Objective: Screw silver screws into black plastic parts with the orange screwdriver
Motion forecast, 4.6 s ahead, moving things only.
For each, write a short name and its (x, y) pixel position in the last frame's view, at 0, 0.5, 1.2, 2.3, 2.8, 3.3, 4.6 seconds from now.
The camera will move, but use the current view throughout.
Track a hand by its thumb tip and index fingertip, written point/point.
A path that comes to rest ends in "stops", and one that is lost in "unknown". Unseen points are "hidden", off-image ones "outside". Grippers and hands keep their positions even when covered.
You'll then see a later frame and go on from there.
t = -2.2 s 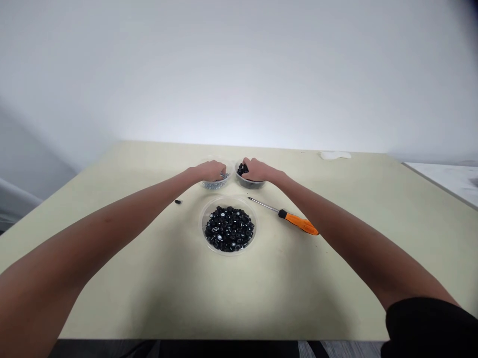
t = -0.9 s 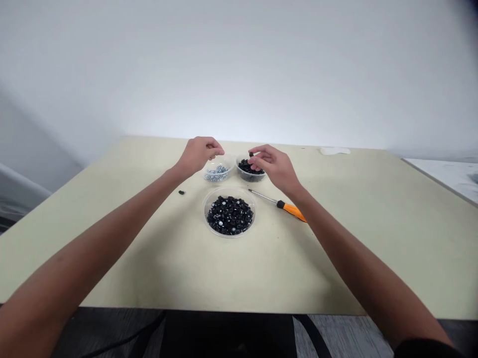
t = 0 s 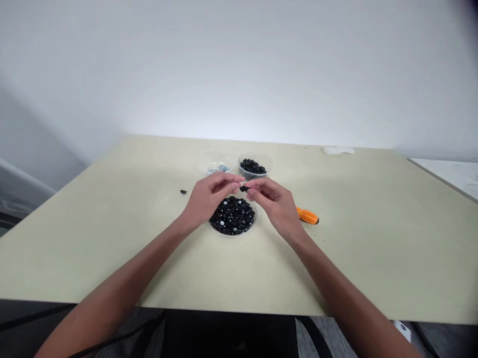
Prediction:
small silver screw: (238, 185) (238, 188) (238, 191) (245, 190) (245, 191) (245, 191) (245, 195)
left hand: (238, 184)/(243, 181) (241, 190)/(240, 190) (240, 193)/(227, 193) (245, 191)/(241, 192) (246, 192)/(241, 194) (244, 191)/(241, 188) (246, 197)/(243, 193)
right hand: (248, 190)/(246, 188) (245, 192)/(245, 194) (242, 198)/(243, 196) (248, 190)/(249, 190) (249, 192)/(249, 189) (249, 196)/(250, 190) (250, 198)/(249, 194)

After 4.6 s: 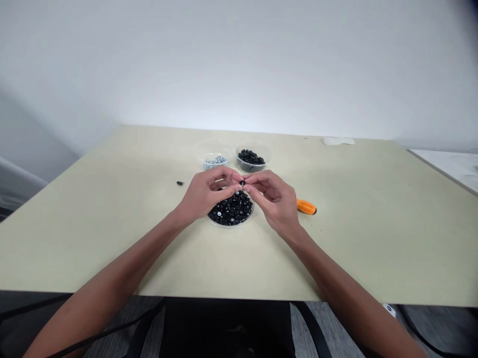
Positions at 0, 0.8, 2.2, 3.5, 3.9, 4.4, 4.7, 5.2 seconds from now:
orange and black screwdriver: (302, 206) (302, 206) (273, 185) (274, 190) (272, 184) (273, 183) stops
small black plastic part: (242, 183) (239, 180) (222, 177) (225, 183) (225, 185) (225, 184) (226, 185) (228, 186)
small silver screw: (242, 185) (239, 178) (225, 177) (228, 183) (228, 185) (227, 184) hidden hidden
left hand: (243, 186)/(240, 183) (239, 186)/(235, 182) (223, 184)/(220, 182) (222, 186)/(220, 184) (223, 188)/(221, 187) stops
right hand: (247, 188)/(246, 184) (244, 184)/(246, 179) (283, 192)/(282, 188) (289, 192)/(293, 181) (293, 178)/(287, 173) (296, 180)/(289, 174) (300, 175)/(291, 173) (302, 177)/(291, 169)

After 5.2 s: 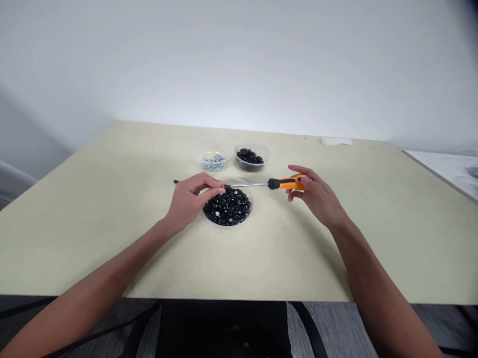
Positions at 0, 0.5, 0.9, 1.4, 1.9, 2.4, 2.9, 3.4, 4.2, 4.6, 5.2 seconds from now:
right hand: (302, 177)/(290, 169) (298, 183)/(293, 165) (301, 179)/(294, 166) (296, 185)/(295, 167) (299, 181)/(295, 169) (299, 179)/(294, 168) (301, 177)/(292, 169) (301, 178)/(291, 170) (299, 179)/(289, 175) (297, 179)/(289, 175) (296, 183)/(293, 172)

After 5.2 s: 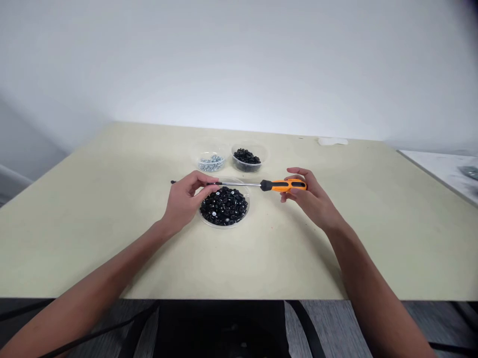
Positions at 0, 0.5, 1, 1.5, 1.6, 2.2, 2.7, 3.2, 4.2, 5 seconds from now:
orange and black screwdriver: (267, 185) (266, 185) (269, 184) (269, 186) (269, 187) (268, 185) (267, 185) (266, 176) (271, 178) (276, 176)
right hand: (292, 183)/(289, 172) (289, 187)/(288, 171) (295, 182)/(291, 170) (296, 178)/(289, 172) (294, 180)/(287, 172) (293, 184)/(289, 170) (290, 185)/(288, 171) (291, 176)/(289, 161) (298, 170)/(293, 165) (304, 170)/(302, 160)

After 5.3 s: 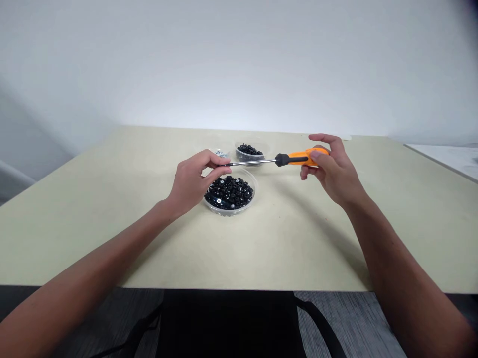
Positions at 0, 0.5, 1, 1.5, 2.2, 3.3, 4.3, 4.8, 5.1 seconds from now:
orange and black screwdriver: (283, 159) (282, 162) (282, 163) (281, 159) (280, 161) (281, 163) (299, 192) (289, 195) (289, 195)
left hand: (229, 169)/(226, 167) (229, 168)/(226, 167) (228, 168)/(227, 166) (227, 164)/(224, 162) (228, 166)/(226, 164) (228, 167)/(225, 165) (229, 147)/(231, 154) (222, 162)/(224, 156) unknown
right hand: (310, 152)/(309, 141) (310, 150)/(304, 145) (311, 149)/(305, 142) (311, 150)/(305, 140) (302, 159)/(302, 142) (306, 153)/(300, 146) (319, 194)/(316, 192) (268, 146)/(267, 142) (238, 158)/(242, 148)

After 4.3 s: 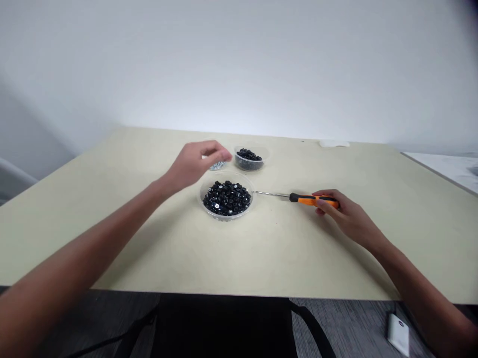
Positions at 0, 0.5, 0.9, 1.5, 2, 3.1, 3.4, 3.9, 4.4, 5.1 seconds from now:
orange and black screwdriver: (296, 198) (310, 211) stops
small black plastic part: hidden hidden hidden hidden (242, 143) (242, 168) (237, 172) stops
left hand: (228, 154)/(230, 160) (221, 166)/(223, 159) unknown
right hand: (315, 200)/(312, 198) (266, 152)/(266, 148) (237, 162)/(242, 153) (246, 151)/(245, 151) (246, 146)/(240, 142) (243, 170)/(247, 166) (239, 173)/(244, 169) (239, 173)/(242, 169) (238, 178)/(241, 172) (239, 175)/(242, 173)

